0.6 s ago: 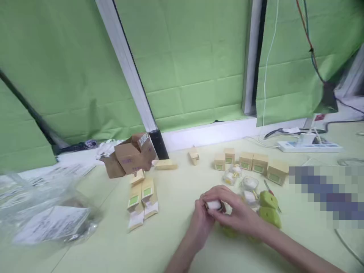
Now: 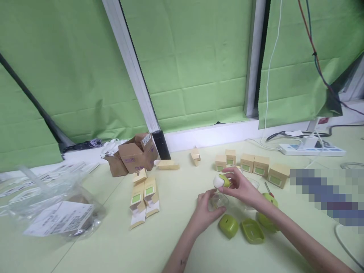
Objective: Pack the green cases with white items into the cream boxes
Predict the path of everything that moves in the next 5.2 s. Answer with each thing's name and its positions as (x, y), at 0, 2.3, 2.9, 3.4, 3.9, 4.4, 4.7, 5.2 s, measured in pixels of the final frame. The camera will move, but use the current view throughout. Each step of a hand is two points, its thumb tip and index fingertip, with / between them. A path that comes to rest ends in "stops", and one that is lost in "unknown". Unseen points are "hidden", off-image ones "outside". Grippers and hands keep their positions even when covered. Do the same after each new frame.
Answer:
cream box with green label: (151, 193) (166, 190) (201, 200) (220, 222) (211, 211) (201, 205) (202, 204) (207, 203)
small green case base: (225, 180) (217, 204) (218, 204) (221, 183) hidden hidden hidden hidden
clear plastic case cover: (218, 201) (218, 214) (218, 213) (215, 187) hidden hidden hidden hidden
small green case base: (229, 225) (252, 231) (227, 187) stops
large green case tray: (253, 231) outside (254, 234) stops
left hand: (224, 211)/(215, 192) (166, 195)/(163, 181) (198, 192)/(190, 181) (218, 217)/(210, 197) (207, 197)/(213, 195) (197, 193)/(204, 196) (202, 196)/(207, 200) (206, 198)/(209, 195)
right hand: (221, 187)/(220, 173) (253, 265)/(242, 245) (225, 227)/(210, 197) (220, 182)/(216, 181) (219, 193)/(215, 188) (210, 223)/(201, 215) (210, 219)/(209, 219) (209, 217)/(212, 202)

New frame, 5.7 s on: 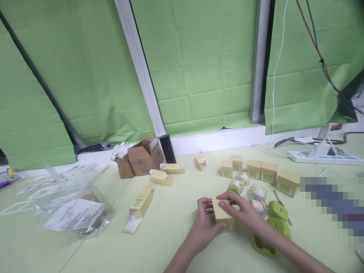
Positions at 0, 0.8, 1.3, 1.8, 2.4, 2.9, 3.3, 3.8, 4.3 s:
cream box with green label: (223, 212) (222, 214) (226, 215) (220, 194) (215, 175) stops
small green case base: (233, 190) (233, 190) (233, 190) (233, 190) (233, 190) (233, 190) (233, 190) (232, 193) (210, 185)
white egg-shaped item: (237, 184) (237, 184) (237, 184) (230, 190) (219, 198) (232, 187) (219, 201) (207, 201) (210, 208)
clear plastic case cover: (236, 186) (236, 186) (236, 186) (237, 183) (219, 199) (219, 206) (222, 216) stops
left hand: (224, 225)/(212, 204) (225, 229)/(219, 206) (224, 225)/(223, 206) unknown
right hand: (220, 201)/(217, 201) (222, 205)/(218, 206) (223, 202)/(220, 202) (237, 187)/(230, 179) (223, 188)/(216, 201) (229, 182)/(229, 190) (222, 193)/(220, 200) (227, 191)/(225, 185) (210, 186)/(206, 177)

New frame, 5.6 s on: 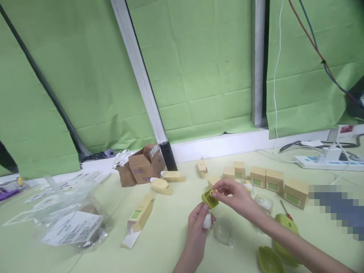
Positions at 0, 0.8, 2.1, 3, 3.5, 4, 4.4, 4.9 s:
small green case base: (210, 199) (214, 204) (199, 170) (213, 180) (213, 184) (212, 182) (212, 187) (216, 187)
white egg-shaped item: (207, 221) (209, 224) (211, 188) (219, 171) (217, 176) (217, 176) (216, 181) (221, 181)
left hand: (208, 204)/(213, 202) (211, 207)/(216, 214) (197, 173)/(218, 177) (208, 168)/(221, 179) (210, 169)/(222, 177) (209, 167)/(218, 177) (213, 170)/(217, 183) (214, 177)/(222, 181)
right hand: (211, 194)/(212, 193) (214, 201)/(214, 211) (214, 198)/(213, 179) (218, 178)/(214, 169) (217, 181)/(210, 174) (216, 182)/(207, 172) (216, 186)/(205, 176) (221, 187)/(211, 181)

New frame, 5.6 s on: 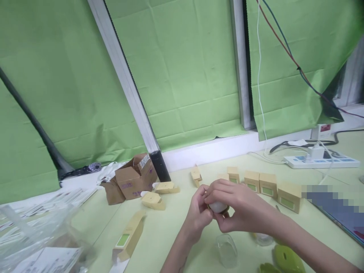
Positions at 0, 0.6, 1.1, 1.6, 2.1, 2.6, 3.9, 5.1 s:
small green case base: (219, 212) (212, 214) (207, 207) (205, 209) (204, 206) (207, 201) hidden (222, 227)
white egg-shaped item: (218, 206) (219, 210) (217, 208) (215, 207) (214, 205) (207, 196) (225, 247) (230, 236)
left hand: (219, 216)/(215, 199) (223, 225)/(214, 200) (219, 215)/(213, 197) (209, 211)/(213, 197) (207, 207)/(210, 199) (215, 201)/(209, 187) (237, 257)/(231, 244) (220, 242)/(229, 228)
right hand: (222, 212)/(206, 210) (224, 213)/(204, 211) (219, 211)/(205, 206) (214, 216)/(200, 207) (211, 214)/(202, 205) (212, 208)/(200, 187) (238, 256)/(231, 251) (230, 239)/(222, 214)

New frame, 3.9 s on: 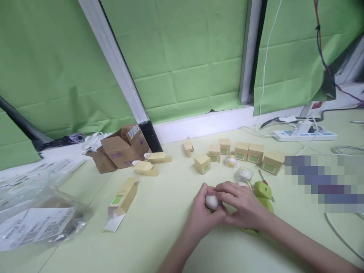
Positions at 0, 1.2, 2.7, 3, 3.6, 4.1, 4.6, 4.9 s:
small green case base: hidden (211, 187) (215, 191) (198, 182) (215, 203) (213, 202) (218, 212) (219, 213)
white egg-shaped item: (212, 202) (217, 193) (218, 200) (226, 183) (220, 194) (220, 197) (223, 202) (222, 207)
left hand: (222, 208)/(217, 200) (208, 198)/(218, 187) (207, 194)/(215, 193) (204, 188)/(196, 178) (228, 207)/(222, 194) (228, 214)/(223, 194) (216, 200)/(219, 198) (216, 208)/(213, 203)
right hand: (223, 207)/(217, 204) (218, 195)/(211, 176) (217, 192)/(212, 187) (231, 176)/(221, 173) (220, 202)/(212, 185) (220, 203)/(208, 189) (221, 209)/(209, 198) (222, 212)/(208, 206)

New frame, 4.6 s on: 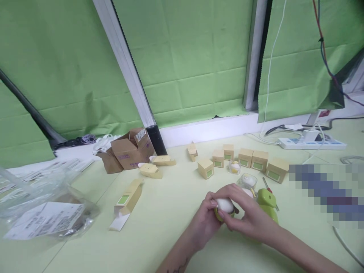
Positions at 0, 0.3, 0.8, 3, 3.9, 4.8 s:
cream box with green label: (128, 199) (128, 199) (128, 199) (128, 199) (130, 200) (217, 213)
small green case base: (220, 215) (221, 216) (223, 219) (219, 209) (220, 208) (229, 180)
white egg-shaped item: (225, 205) (224, 210) (223, 213) hidden hidden hidden
clear plastic case cover: hidden hidden hidden (217, 217) (218, 217) (225, 180)
left hand: (219, 203)/(221, 201) (218, 211)/(216, 206) (218, 210)/(217, 206) unknown
right hand: (223, 211)/(211, 200) (224, 215)/(210, 208) (221, 217)/(205, 200) (222, 215)/(207, 200) (221, 217)/(209, 198) (225, 181)/(223, 186)

